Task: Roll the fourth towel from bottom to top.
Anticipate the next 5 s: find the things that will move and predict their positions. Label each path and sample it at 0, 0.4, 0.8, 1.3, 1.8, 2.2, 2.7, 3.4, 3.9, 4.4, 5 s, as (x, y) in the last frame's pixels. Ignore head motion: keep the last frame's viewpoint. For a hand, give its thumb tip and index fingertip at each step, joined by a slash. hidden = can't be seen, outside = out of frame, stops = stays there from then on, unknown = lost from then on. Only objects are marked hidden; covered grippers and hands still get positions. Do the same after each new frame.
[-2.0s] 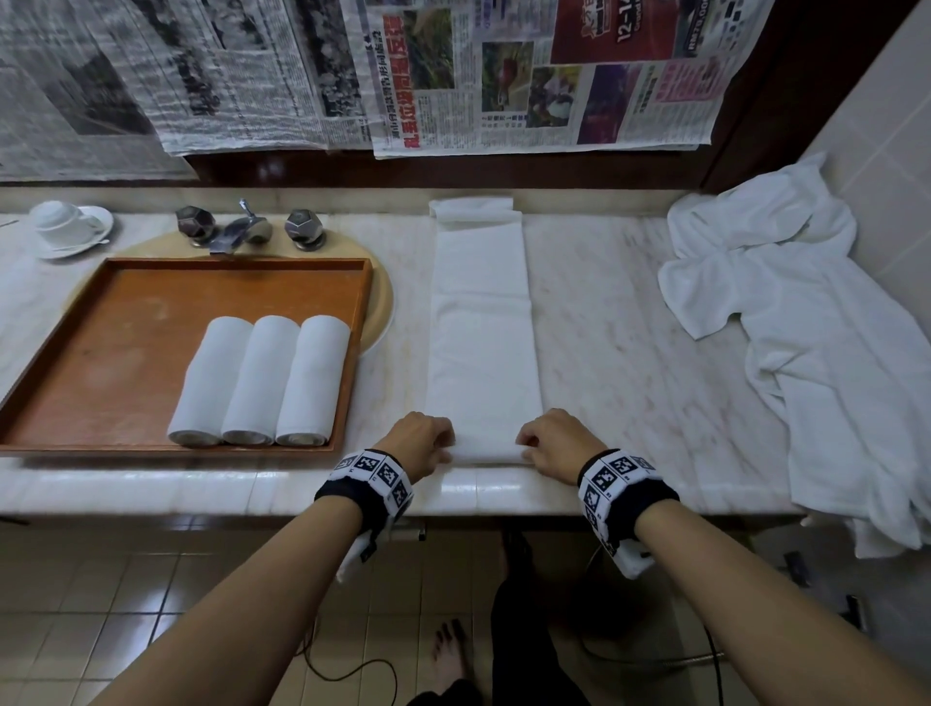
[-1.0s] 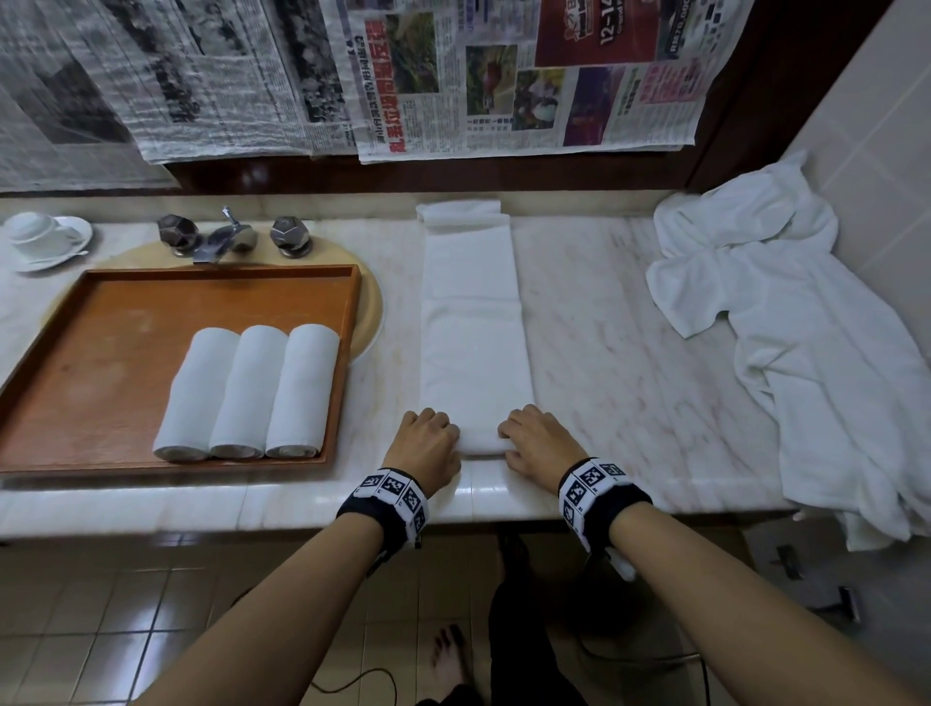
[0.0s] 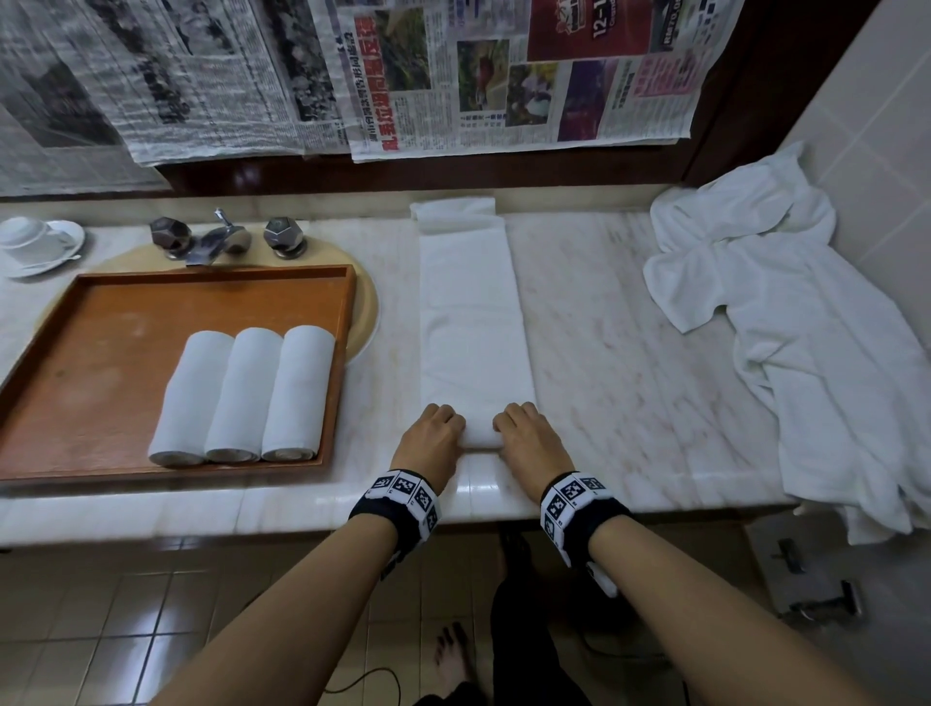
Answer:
white hand towel (fourth): (473, 330) (473, 336) (473, 332) (471, 330) (469, 334) (467, 333) (470, 339) (472, 348) (473, 354) (473, 357) (476, 364)
left hand: (453, 455)/(455, 439) (456, 447)/(464, 431) (458, 430)/(466, 432) (442, 473)/(461, 458) (453, 462)/(469, 452) (462, 450)/(479, 429) (451, 447)/(472, 419) (454, 478)/(478, 434) (456, 457)/(479, 433) (467, 435)/(479, 421) (474, 446)/(486, 420)
right hand: (513, 478)/(503, 453) (512, 445)/(496, 430) (507, 450)/(502, 445) (517, 442)/(494, 428) (503, 429)/(490, 417) (509, 443)/(483, 418) (504, 427)/(485, 411) (507, 430)/(483, 403) (504, 427)/(485, 409) (508, 425)/(494, 418) (509, 424)/(485, 402)

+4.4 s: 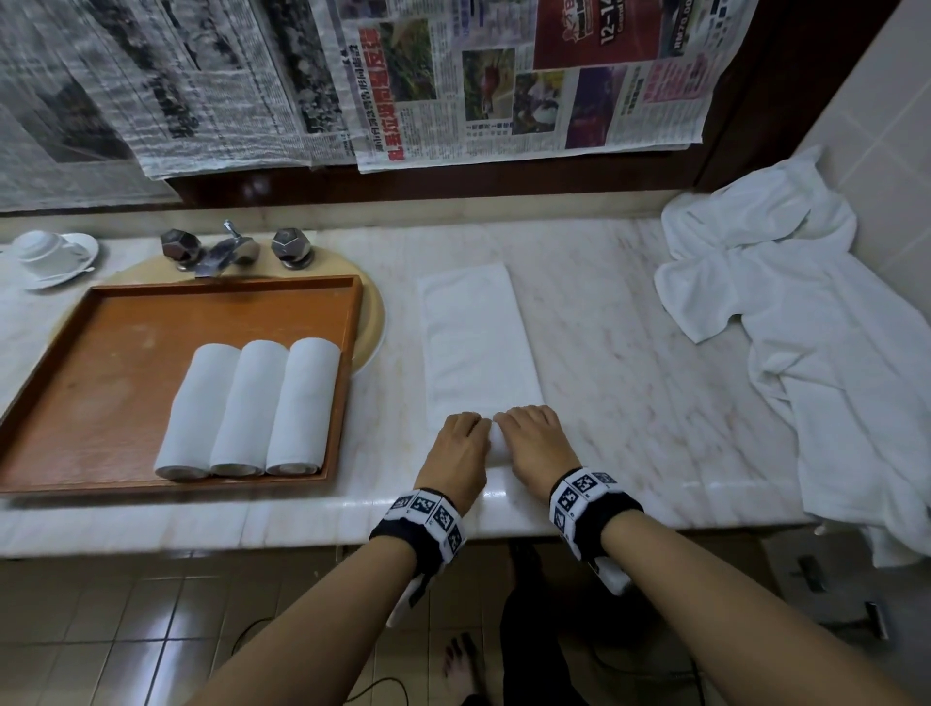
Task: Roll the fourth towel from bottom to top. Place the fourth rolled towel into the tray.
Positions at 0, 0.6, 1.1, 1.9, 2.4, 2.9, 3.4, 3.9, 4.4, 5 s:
white hand towel (fourth): (479, 370) (482, 377) (481, 380) (479, 391) (483, 392) (484, 399) (485, 405) (485, 416) (485, 409) (485, 393)
left hand: (473, 449)/(485, 435) (480, 461)/(492, 435) (479, 460)/(489, 432) (468, 453)/(481, 431) (457, 461)/(478, 421) (465, 466)/(482, 419) (467, 449)/(483, 418) (467, 441)/(481, 414) (475, 414)/(475, 394) (486, 426)/(466, 383)
right hand: (514, 440)/(501, 432) (516, 438)/(491, 415) (505, 426)/(489, 408) (511, 444)/(497, 415) (499, 413)/(496, 405) (506, 424)/(495, 410) (504, 415)/(492, 405) (501, 419)/(488, 406) (524, 460)/(503, 396) (489, 426)/(493, 382)

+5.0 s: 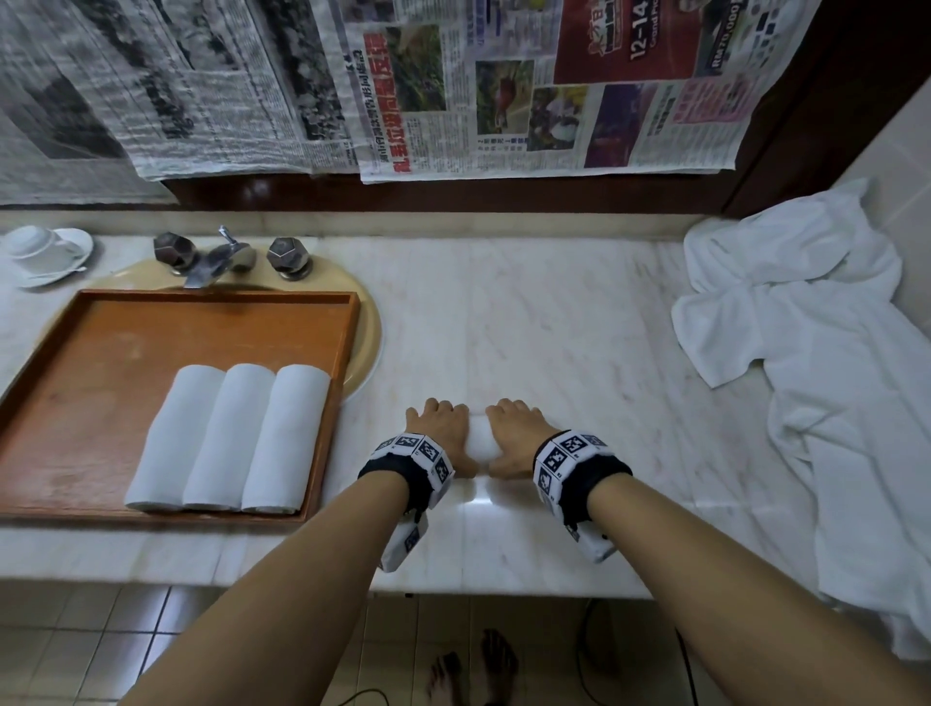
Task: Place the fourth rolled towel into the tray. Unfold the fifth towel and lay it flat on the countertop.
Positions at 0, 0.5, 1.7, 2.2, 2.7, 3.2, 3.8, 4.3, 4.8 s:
white hand towel (fourth): (479, 437) (451, 414) (125, 435) (133, 437) (128, 438) (120, 408) stops
white hand towel (fifth): (861, 415) (861, 415) (861, 415) (861, 415) (861, 415) (861, 415) (861, 415) (915, 495) (890, 342)
left hand: (479, 468)/(462, 417) (442, 448)/(428, 395) (119, 406)/(123, 428) (122, 406)/(131, 429) (119, 408)/(114, 438) (227, 291)/(238, 293) (780, 393)/(785, 381) outside outside
right hand: (482, 469)/(490, 418) (457, 449)/(461, 393) (265, 426)/(315, 402) (265, 428)/(317, 404) (266, 425)/(316, 407) (306, 303)/(332, 304) (865, 478)/(893, 454) outside outside

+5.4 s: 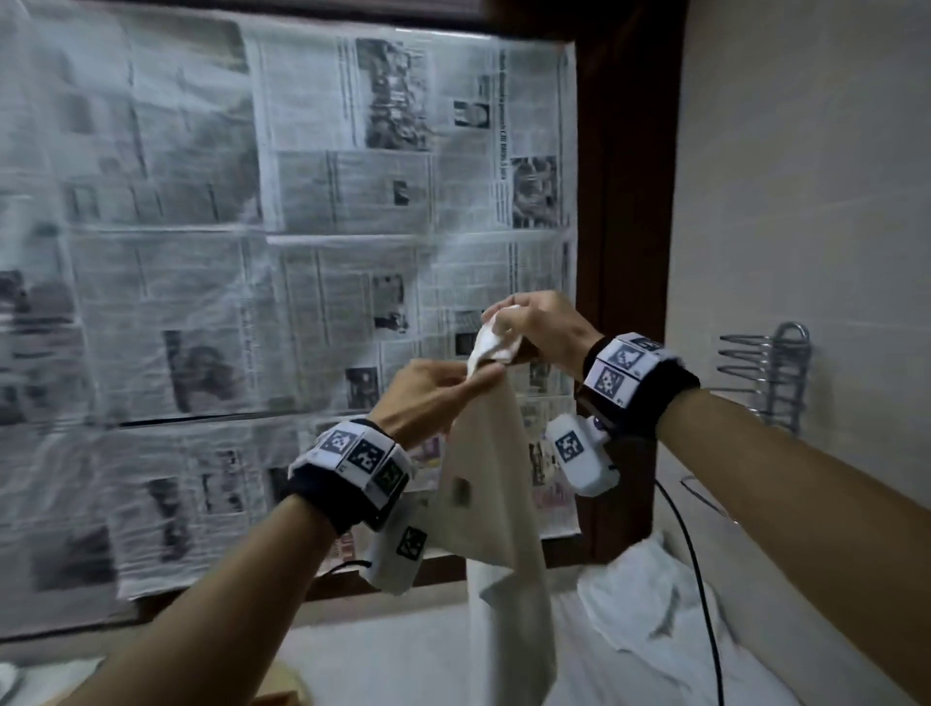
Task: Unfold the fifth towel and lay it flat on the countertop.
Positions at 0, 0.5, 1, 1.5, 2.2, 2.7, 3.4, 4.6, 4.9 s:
white hand towel (fifth): (499, 524) (402, 498) (445, 473) (452, 448) (459, 539) outside outside outside outside
left hand: (498, 364)/(497, 390) (365, 325)/(345, 336) (296, 281)/(274, 301) (271, 204)/(269, 231) (314, 342)/(306, 363) (364, 603)/(365, 609) outside outside outside
right hand: (495, 328)/(487, 328) (474, 324)/(491, 321) (530, 267)/(550, 282) (575, 212)/(580, 230) (548, 332)/(549, 344) (515, 590)/(512, 583) outside outside outside

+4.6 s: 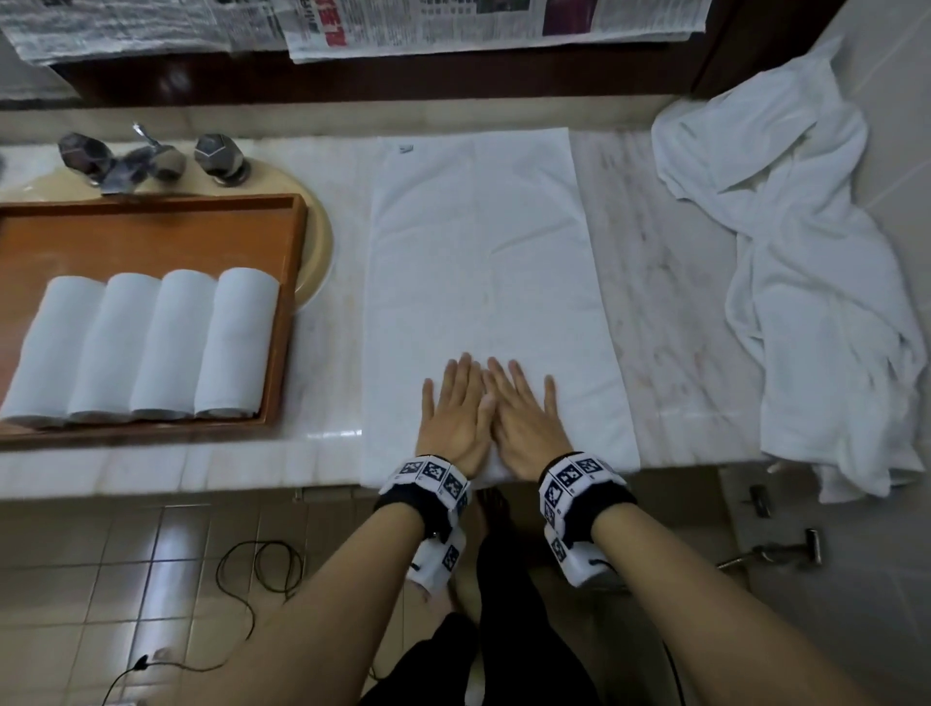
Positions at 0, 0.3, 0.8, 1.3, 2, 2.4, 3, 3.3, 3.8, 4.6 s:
white hand towel (fifth): (487, 298) (489, 300) (486, 304) (489, 302) (491, 285) (487, 280) (490, 278) (496, 268) stops
left hand: (491, 396)/(479, 361) (451, 405)/(439, 364) (451, 340)/(432, 314) (479, 298)/(467, 272) (421, 222)/(388, 218) (427, 219)/(411, 199) (457, 186)/(447, 175) (482, 152)/(473, 146) (483, 145)/(476, 142) (468, 171)/(461, 159)
right hand: (484, 411)/(487, 368) (535, 413)/(539, 373) (522, 358)/(536, 317) (497, 308)/(503, 272) (543, 230)/(577, 209) (514, 239)/(523, 205) (508, 210)/(515, 181) (492, 185)/(498, 158) (491, 169)/(494, 145) (499, 208)/(502, 177)

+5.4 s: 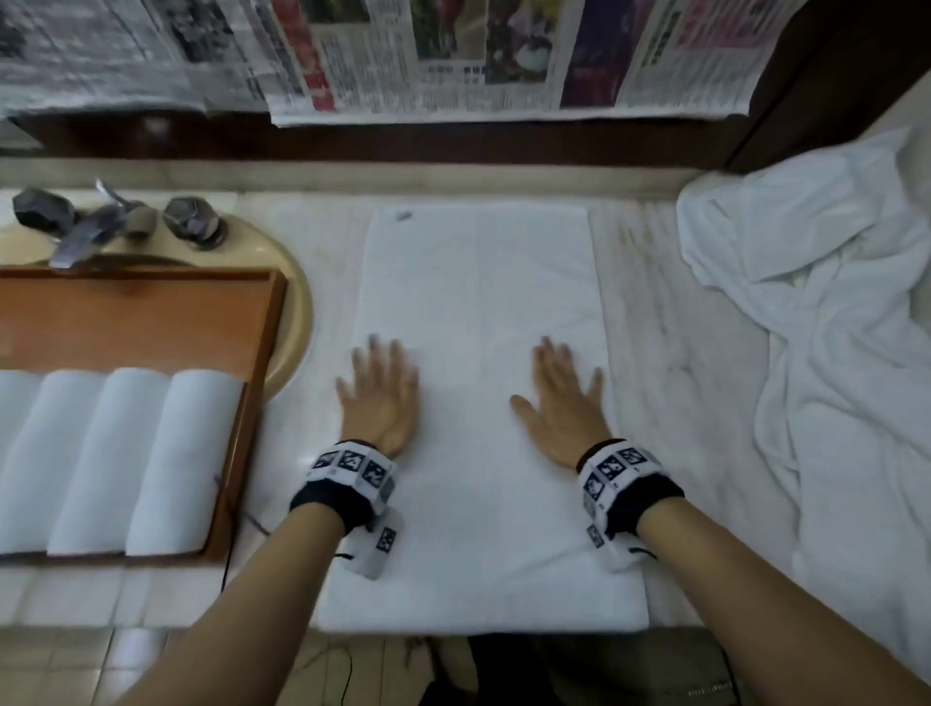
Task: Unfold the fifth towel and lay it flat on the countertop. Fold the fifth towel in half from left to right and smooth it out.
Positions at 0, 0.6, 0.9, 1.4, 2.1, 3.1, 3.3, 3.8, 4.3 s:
white hand towel (fifth): (480, 405) (482, 412) (480, 428) (482, 427) (485, 396) (488, 378) (474, 380) (442, 387) (417, 377)
left hand: (408, 371)/(391, 342) (445, 512)/(438, 463) (453, 541)/(439, 481) (414, 497)/(391, 454) (447, 314)/(429, 292) (454, 288)/(431, 265) (526, 282)/(504, 307) (472, 281)/(453, 293) (372, 295)/(355, 320)
right hand: (517, 391)/(543, 346) (502, 539)/(512, 480) (475, 569)/(482, 505) (525, 516)/(556, 469) (494, 319)/(497, 288) (531, 216)/(522, 203) (492, 183)/(484, 185) (486, 184)/(476, 187) (393, 207)/(400, 206)

